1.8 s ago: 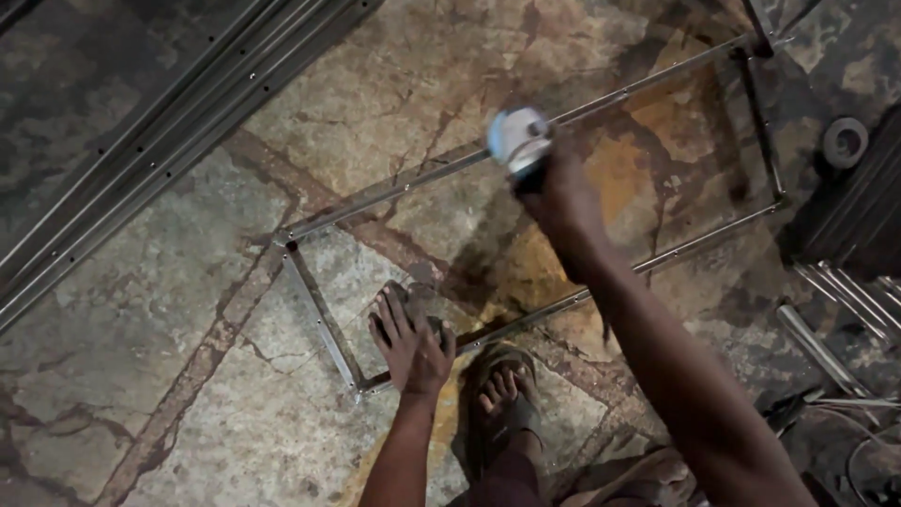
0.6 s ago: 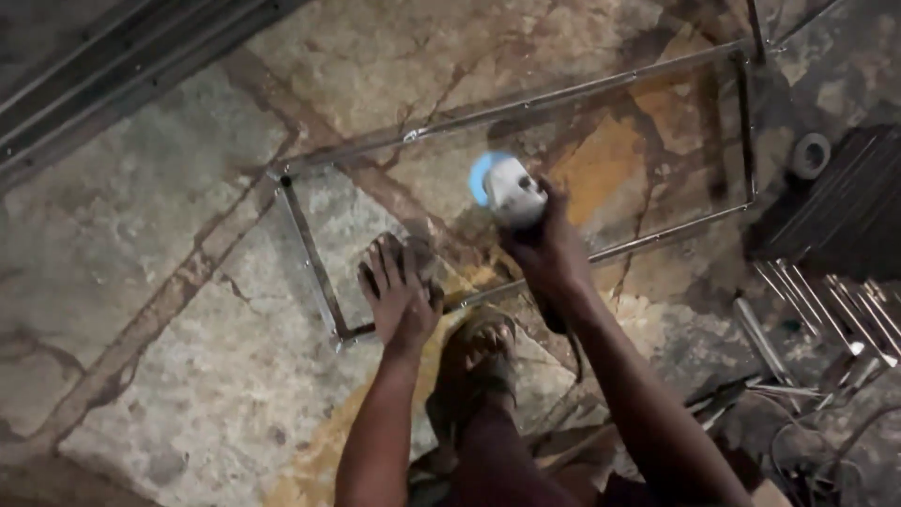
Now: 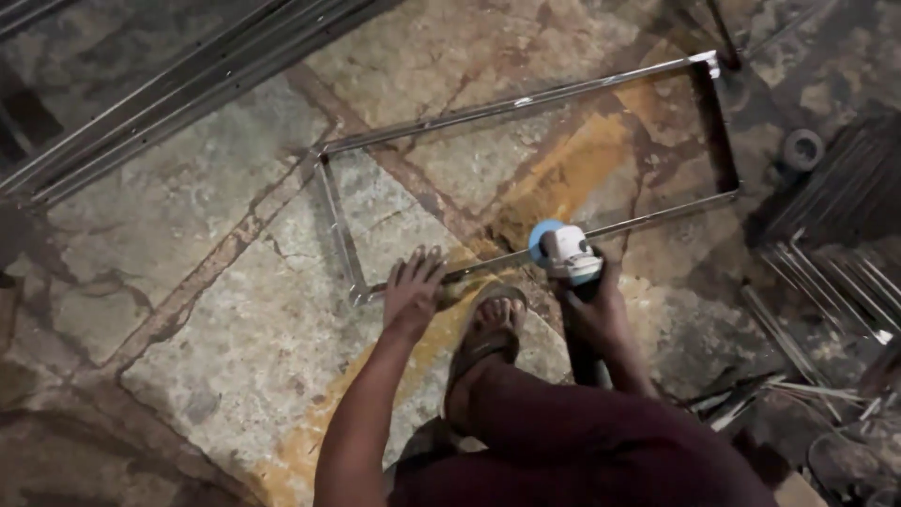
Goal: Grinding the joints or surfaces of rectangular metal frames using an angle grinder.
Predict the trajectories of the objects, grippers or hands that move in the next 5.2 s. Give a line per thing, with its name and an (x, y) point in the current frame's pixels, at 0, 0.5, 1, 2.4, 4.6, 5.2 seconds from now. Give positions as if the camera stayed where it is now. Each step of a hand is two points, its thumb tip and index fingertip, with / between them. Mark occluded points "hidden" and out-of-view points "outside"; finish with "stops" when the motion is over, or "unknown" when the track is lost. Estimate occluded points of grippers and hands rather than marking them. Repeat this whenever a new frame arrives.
angle grinder with blue disc: (574, 268) (540, 273) (504, 264) hidden outside outside
rectangular metal frame: (532, 175) (532, 175) (532, 175) (549, 164) (313, 300) (402, 337)
left hand: (441, 293)/(444, 264) (449, 290)/(448, 265) (449, 296)/(426, 259) (464, 282)/(442, 243) (280, 218)/(302, 222) (302, 304)/(315, 283)
right hand: (558, 287)/(593, 248) (522, 296)/(561, 254) (492, 297)/(524, 245) (686, 203)/(707, 176) outside unknown

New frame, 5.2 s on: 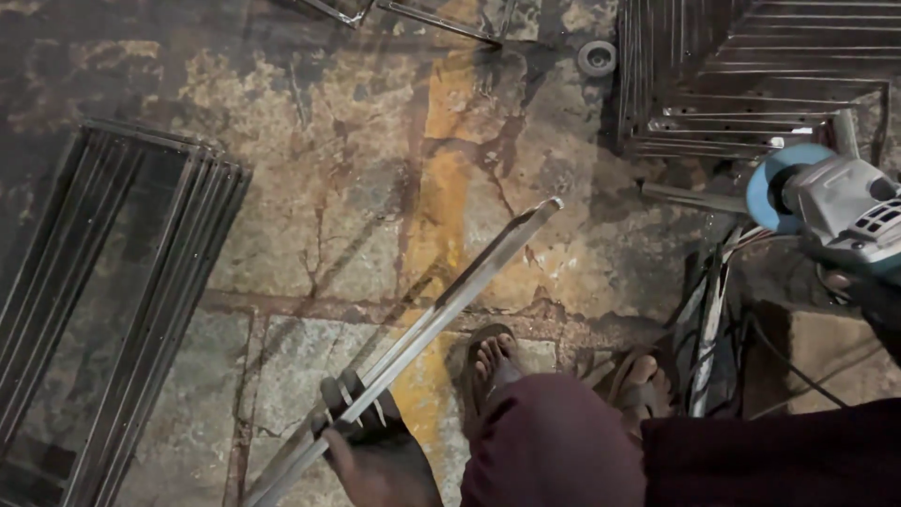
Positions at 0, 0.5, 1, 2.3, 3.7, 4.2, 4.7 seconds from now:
angle grinder with blue disc: (869, 238) (856, 230) (892, 203) (820, 232) (592, 253) stops
rectangular metal frame: (373, 394) (342, 350) (357, 335) (421, 342) stops
left hand: (318, 424)/(319, 404) (343, 283)/(343, 280) (356, 267)/(369, 271) (537, 333)/(533, 327) (612, 266)/(621, 274) stops

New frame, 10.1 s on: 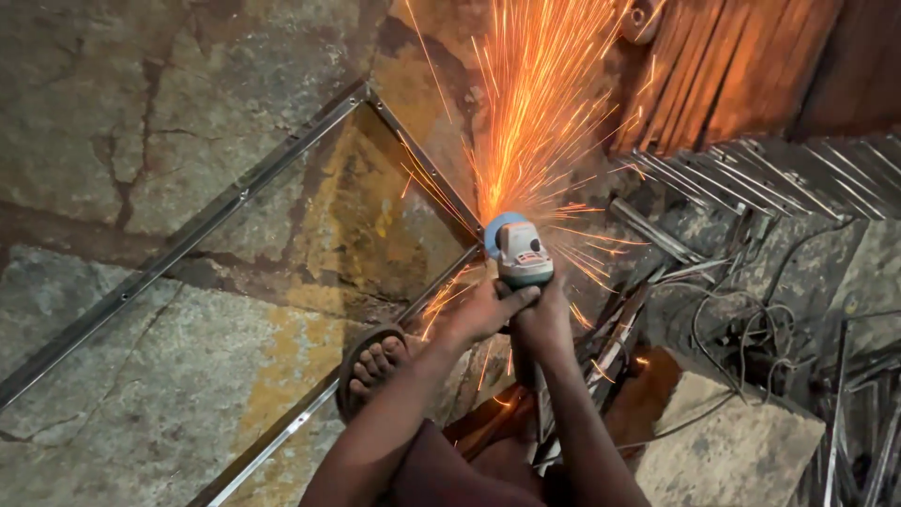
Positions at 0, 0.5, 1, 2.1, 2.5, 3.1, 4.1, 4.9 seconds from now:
angle grinder with blue disc: (525, 263) (529, 274) (508, 277) (519, 273) (516, 273) (514, 268) (471, 217) (475, 203)
left hand: (530, 295)/(520, 301) (533, 304)/(530, 302) (519, 308)/(520, 297) (522, 303)/(523, 298) (522, 304)/(526, 296) (522, 301)/(516, 306) (479, 249)/(474, 262) (483, 240)/(478, 244)
right hand: (500, 286)/(548, 253) (504, 293)/(551, 264) (501, 304)/(532, 260) (490, 296)/(531, 264) (492, 296)/(542, 265) (495, 294)/(536, 256) (472, 245)/(503, 201) (460, 234)/(509, 179)

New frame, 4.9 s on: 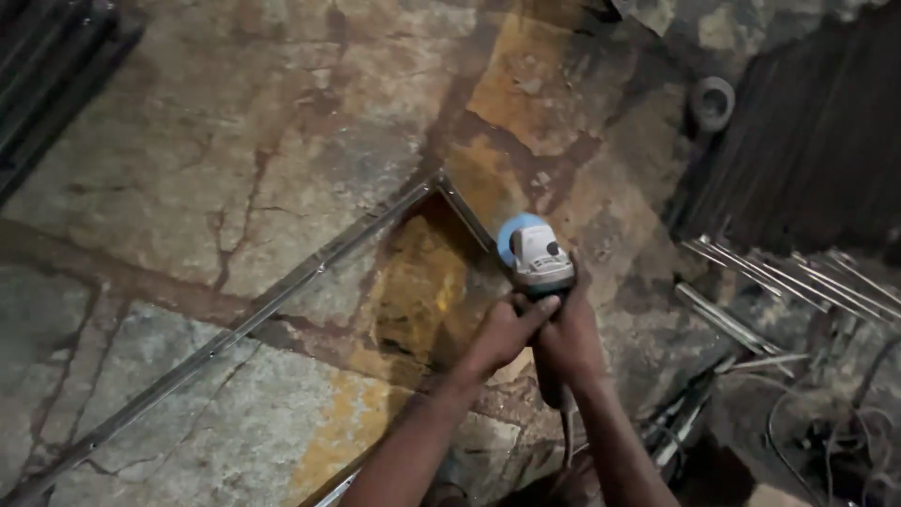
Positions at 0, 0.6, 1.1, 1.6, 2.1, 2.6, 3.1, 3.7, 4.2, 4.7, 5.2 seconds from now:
angle grinder with blue disc: (542, 269) (498, 212) (460, 179) (456, 178) (456, 173) (460, 174) (457, 174) (458, 175) (463, 176) (482, 182) (483, 189)
left hand: (548, 303)/(541, 305) (513, 242)/(521, 241) (486, 209)/(494, 205) (483, 204)/(486, 200) (479, 205)/(485, 201) (483, 204)/(488, 199) (482, 205)/(490, 201) (480, 204)/(486, 201) (485, 204)/(491, 203) (500, 211)/(506, 213) (500, 210)/(509, 215)
right hand: (527, 302)/(577, 251) (492, 254)/(535, 187) (473, 230)/(488, 147) (477, 221)/(485, 142) (483, 219)/(485, 139) (480, 218)/(487, 139) (482, 210)/(486, 142) (484, 219)/(487, 144) (478, 217)/(492, 145) (475, 223)/(503, 161) (471, 226)/(502, 164)

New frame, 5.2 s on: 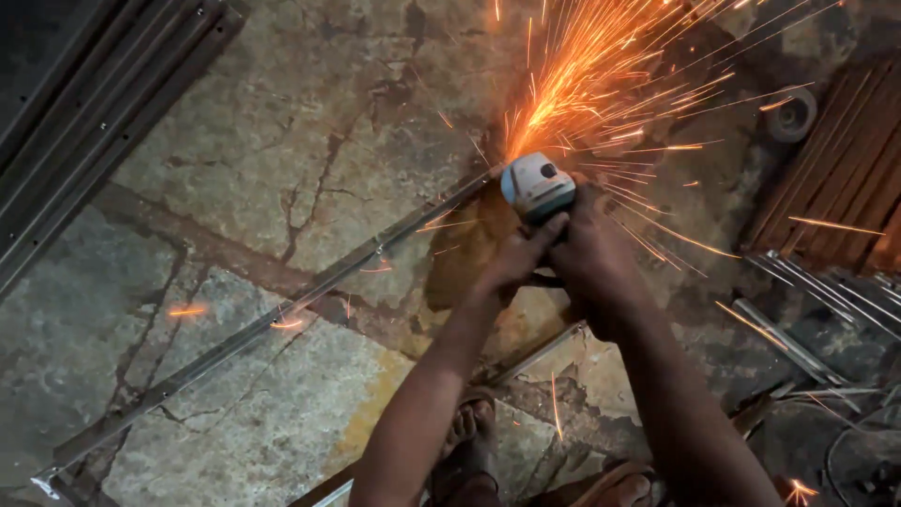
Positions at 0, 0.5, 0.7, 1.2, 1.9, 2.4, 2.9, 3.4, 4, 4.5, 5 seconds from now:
angle grinder with blue disc: (543, 196) (529, 183) (538, 187) (543, 183) (533, 181) (526, 185) (534, 191) (539, 198) (535, 191) (534, 189) (527, 183)
left hand: (559, 218)/(565, 224) (546, 214)/(553, 218) (552, 217)/(558, 220) (557, 221)/(561, 227) (541, 218)/(545, 216) (537, 220)/(528, 208) (546, 225)/(547, 218) (555, 236)/(555, 230) (550, 223)/(557, 223) (548, 220)/(556, 225) (543, 216)/(550, 217)
right hand: (531, 232)/(566, 172) (537, 230)/(564, 163) (538, 231)/(571, 160) (537, 225)/(574, 159) (538, 234)/(569, 159) (531, 227)/(562, 161) (532, 233)/(564, 168) (532, 244)/(588, 175) (524, 231)/(582, 162) (524, 231)/(576, 163) (527, 229)/(566, 156)

